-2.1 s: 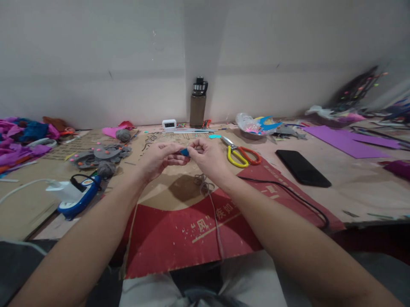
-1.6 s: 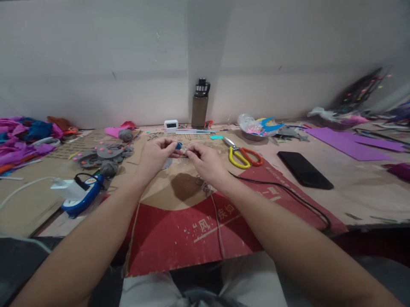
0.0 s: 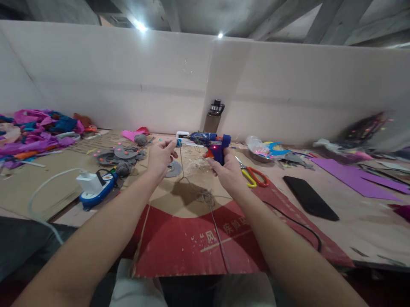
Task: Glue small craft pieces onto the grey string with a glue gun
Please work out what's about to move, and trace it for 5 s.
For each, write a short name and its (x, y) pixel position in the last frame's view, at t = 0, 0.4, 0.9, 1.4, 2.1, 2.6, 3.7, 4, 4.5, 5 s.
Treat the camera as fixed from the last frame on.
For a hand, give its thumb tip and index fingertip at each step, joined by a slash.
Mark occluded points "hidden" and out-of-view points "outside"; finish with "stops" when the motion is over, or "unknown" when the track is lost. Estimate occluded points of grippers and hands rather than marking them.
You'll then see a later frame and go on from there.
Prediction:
small blue craft piece: (179, 142) (181, 144) (182, 145) (181, 144) (180, 143) (187, 147) (199, 156) stops
blue hot glue gun: (211, 142) (209, 145) (209, 146) (209, 146) (209, 146) (212, 165) hidden hidden hidden hidden
grey string: (204, 195) (205, 196) (205, 196) (205, 195) (204, 195) (203, 197) (210, 190) stops
left hand: (179, 140)/(177, 144) (180, 141)/(179, 145) (181, 142)/(180, 146) (180, 141)/(180, 145) (179, 140)/(178, 144) (185, 148)/(186, 148) (199, 153)/(197, 154) (200, 157)/(200, 155) stops
right hand: (209, 158)/(210, 150) (209, 160)/(208, 151) (208, 161)/(206, 148) (209, 161)/(207, 149) (209, 161)/(207, 150) (215, 161)/(219, 160) (205, 153)/(208, 159) stops

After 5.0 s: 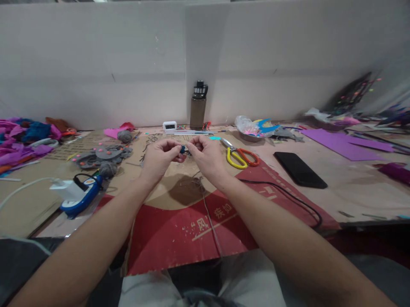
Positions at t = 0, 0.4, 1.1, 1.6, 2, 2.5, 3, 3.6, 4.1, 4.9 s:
small blue craft piece: (183, 149) (181, 150) (184, 150) (184, 153) (170, 143) (157, 134) (161, 136) stops
blue hot glue gun: hidden hidden hidden hidden (207, 152) (197, 152) (203, 141) (187, 134) stops
grey string: (197, 181) (197, 182) (198, 182) (198, 183) (197, 186) (195, 184) (193, 188) stops
left hand: (184, 146)/(182, 148) (182, 146)/(178, 148) (180, 145)/(182, 148) (186, 149)/(185, 151) (170, 139)/(169, 142) (152, 131)/(154, 134) (158, 132)/(158, 136) (158, 134)/(155, 139) (160, 134)/(157, 139) (160, 134)/(158, 139)
right hand: (188, 143)/(191, 148) (186, 146)/(188, 151) (189, 146)/(189, 149) (187, 148)/(187, 151) (182, 156)/(177, 160) (197, 145)/(198, 153) (203, 152)/(203, 150) (190, 151)/(187, 144) (189, 152)/(187, 145) (189, 153)/(185, 142)

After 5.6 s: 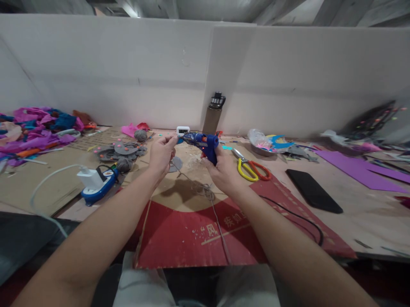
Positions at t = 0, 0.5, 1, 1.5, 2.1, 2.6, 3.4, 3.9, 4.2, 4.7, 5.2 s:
small blue craft piece: (180, 140) (181, 141) (187, 143) (197, 150) (199, 151) (199, 151) (199, 152) (201, 152) (202, 152) (210, 151) (205, 155)
blue hot glue gun: (204, 142) (206, 141) (211, 160) hidden hidden hidden hidden hidden hidden (204, 160) (204, 160)
left hand: (179, 137)/(176, 142) (180, 137)/(176, 142) (185, 142)/(185, 142) (194, 149)/(195, 148) (200, 149)/(198, 149) (200, 148)/(198, 150) (198, 148)/(197, 150) (200, 149)/(200, 151) (202, 150)/(202, 151) (193, 145)/(192, 151) (206, 154)/(206, 151)
right hand: (205, 158)/(202, 145) (206, 157)/(204, 147) (215, 158)/(220, 157) (200, 151)/(203, 153) (204, 152)/(205, 154) (204, 151)/(203, 157) (202, 152)/(201, 159) (203, 152)/(203, 158) (204, 150)/(205, 151) (212, 150)/(217, 155) (206, 152)/(208, 155)

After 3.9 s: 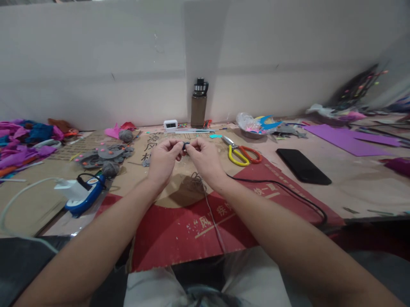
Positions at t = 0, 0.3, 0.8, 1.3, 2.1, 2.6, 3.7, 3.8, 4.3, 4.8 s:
small blue craft piece: (185, 146) (187, 146) (194, 143) (190, 148) (188, 146) (190, 146) (192, 146) (189, 147) (161, 135) (109, 124)
grey string: (196, 177) (197, 177) (201, 181) (199, 178) (198, 178) (199, 180) (199, 181) (199, 182) (198, 184) (206, 172)
left hand: (184, 143)/(184, 145) (186, 143)/(186, 144) (177, 140)/(177, 146) (190, 147)/(190, 143) (187, 144)/(187, 146) (187, 146)/(187, 147) (188, 145)/(189, 148) (188, 147)/(188, 149) (159, 135)/(163, 136) (109, 125)/(112, 124)
right hand: (187, 146)/(189, 152) (188, 143)/(190, 144) (196, 142)/(202, 146) (191, 145)/(193, 148) (189, 145)/(193, 153) (189, 145)/(192, 145) (189, 146)/(194, 148) (188, 147)/(192, 149) (184, 155)/(182, 162) (189, 150)/(188, 156)

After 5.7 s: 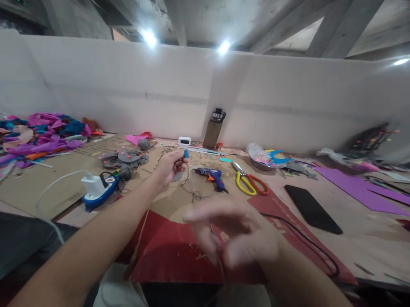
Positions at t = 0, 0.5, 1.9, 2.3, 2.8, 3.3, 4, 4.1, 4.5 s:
small blue craft piece: (186, 154) (194, 162) (188, 163) (182, 159) stops
blue hot glue gun: (211, 176) (211, 176) (218, 157) (208, 159) (203, 161) stops
left hand: (184, 153)/(184, 156) (195, 160)/(192, 165) (188, 160)/(186, 165) (182, 158)/(180, 163) stops

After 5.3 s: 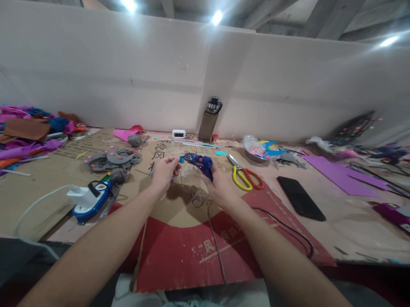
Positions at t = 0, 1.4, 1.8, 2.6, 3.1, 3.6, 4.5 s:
small blue craft piece: (181, 159) (189, 160) (193, 163) (194, 164) (196, 169) stops
blue hot glue gun: (201, 163) (220, 175) hidden hidden hidden hidden hidden
grey string: (200, 200) (203, 197) (204, 195) (206, 197) (206, 199) (208, 199) (212, 202)
left hand: (181, 158)/(179, 163) (186, 159)/(186, 159) (193, 160)/(190, 161) (194, 162)/(193, 163) (196, 165)/(194, 166) (195, 167)/(195, 169) (194, 168)/(193, 169)
right hand: (203, 174)/(200, 163) (190, 164)/(197, 159) (198, 163)/(197, 165) (198, 162)/(198, 167) (199, 162)/(200, 166) (196, 165)/(195, 169) (199, 170)/(199, 171)

